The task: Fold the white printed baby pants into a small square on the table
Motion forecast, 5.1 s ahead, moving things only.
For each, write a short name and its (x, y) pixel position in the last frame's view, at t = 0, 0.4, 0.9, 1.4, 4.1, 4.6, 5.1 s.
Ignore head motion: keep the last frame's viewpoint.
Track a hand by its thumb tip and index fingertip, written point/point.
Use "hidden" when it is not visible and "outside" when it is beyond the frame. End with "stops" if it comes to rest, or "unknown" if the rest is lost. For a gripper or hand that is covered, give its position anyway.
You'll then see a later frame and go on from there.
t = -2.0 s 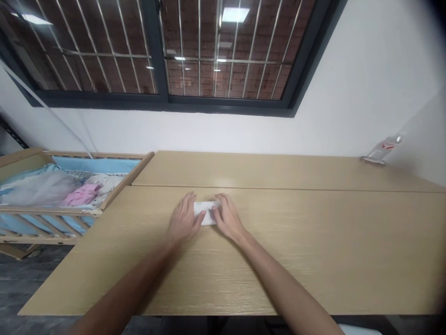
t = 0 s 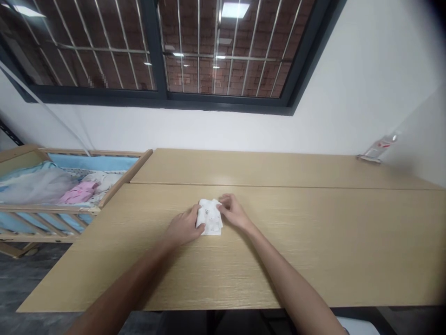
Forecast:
white printed baby pants: (210, 217) (210, 216) (207, 212) (208, 216) hidden hidden (169, 270)
left hand: (201, 223)/(201, 209) (208, 223)/(204, 212) (222, 251)/(226, 242) (223, 248)/(224, 232) unknown
right hand: (218, 204)/(222, 197) (216, 203)/(215, 193) (203, 227)/(191, 223) (210, 208)/(204, 196) unknown

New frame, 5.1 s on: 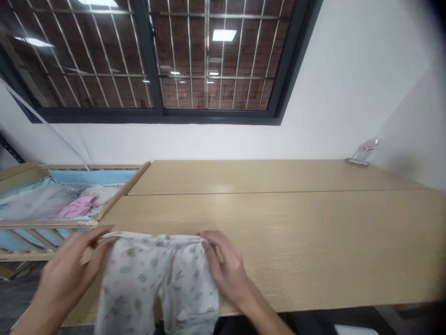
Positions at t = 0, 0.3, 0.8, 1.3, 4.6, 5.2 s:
white printed baby pants: (160, 274) (196, 260) (199, 249) (202, 241) (186, 248) (192, 255)
left hand: (110, 240)/(108, 228) (169, 215)/(169, 219) (177, 200)/(178, 201) (185, 197)/(184, 194) unknown
right hand: (209, 246)/(199, 235) (222, 215)/(217, 214) (220, 200)/(216, 198) (220, 194)/(219, 194) (183, 208)/(179, 200) (196, 230)/(194, 230)

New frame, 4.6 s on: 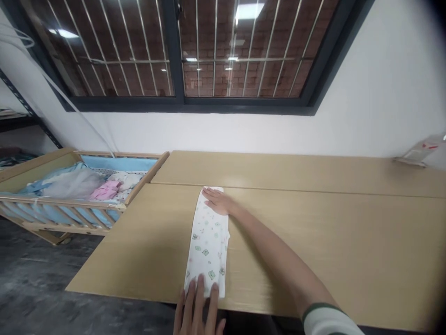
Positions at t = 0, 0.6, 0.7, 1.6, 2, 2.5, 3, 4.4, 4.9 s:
white printed baby pants: (208, 242) (215, 249) (216, 250) (216, 238) (222, 251) (216, 235) (222, 226) (222, 221) (221, 216)
right hand: (206, 202)/(202, 194) (223, 226)/(220, 226) (225, 242)/(220, 238) (246, 313)/(227, 277) (243, 266)/(233, 255) (225, 209)/(225, 206) (229, 205)/(227, 197) (234, 229)/(228, 223) (235, 219)/(229, 214)

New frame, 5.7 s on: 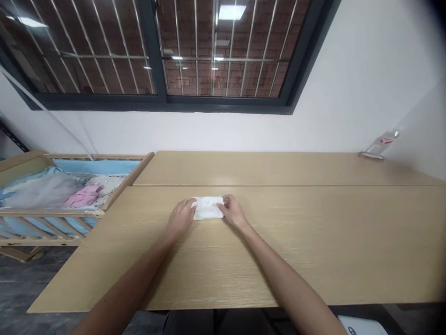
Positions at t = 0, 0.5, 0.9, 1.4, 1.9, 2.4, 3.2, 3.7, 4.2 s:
white printed baby pants: (208, 207) (207, 206) (207, 207) (206, 206) (210, 206) (218, 213) (216, 209) (214, 214) (217, 214)
left hand: (194, 205)/(197, 201) (212, 216)/(208, 197) (206, 217)/(200, 199) (206, 217)/(206, 203) (204, 205)/(204, 210) (210, 223)/(210, 214) (225, 252)/(228, 238) (226, 252)/(225, 228) (207, 215)/(203, 218)
right hand: (219, 203)/(222, 199) (209, 219)/(203, 199) (208, 218)/(211, 198) (218, 216)/(210, 201) (217, 201)/(222, 190) (220, 201)/(227, 195) (207, 231)/(194, 223) (214, 210)/(208, 198) (225, 198)/(223, 191)

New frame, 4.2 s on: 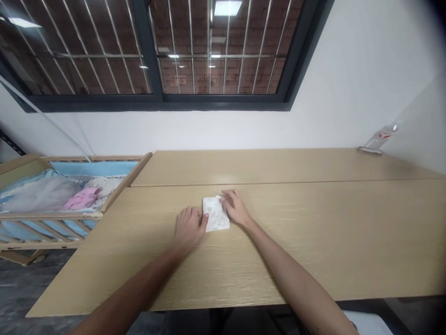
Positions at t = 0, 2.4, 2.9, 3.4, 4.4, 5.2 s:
white printed baby pants: (216, 213) hidden hidden (199, 273) (208, 231) (208, 235)

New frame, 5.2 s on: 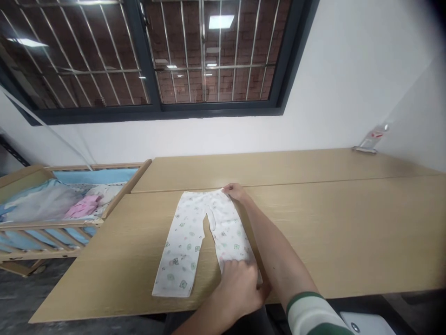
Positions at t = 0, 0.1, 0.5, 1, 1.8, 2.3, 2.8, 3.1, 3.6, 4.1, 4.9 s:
white printed baby pants: (205, 237) (206, 237) (204, 237) (184, 241) (177, 243) (177, 243) (177, 243) (177, 243) (190, 244) (198, 261) (207, 234)
left hand: (269, 283)/(256, 280) (269, 282)/(257, 280) (254, 271)/(253, 290) (194, 274)/(194, 302) (172, 305)/(166, 284) (187, 313)/(187, 289) (190, 307)/(188, 284) (197, 307)/(195, 285) (194, 299)/(197, 282) (180, 320)/(199, 322) (198, 209)/(197, 207)
right hand: (222, 190)/(224, 190) (223, 191)/(224, 190) (221, 191)/(224, 188) (195, 183)/(198, 180) (167, 203)/(168, 201) (164, 283)/(151, 267) (180, 205)/(179, 195) (183, 203)/(180, 194) (198, 223)/(194, 226) (222, 312)/(202, 312) (214, 209)/(213, 206)

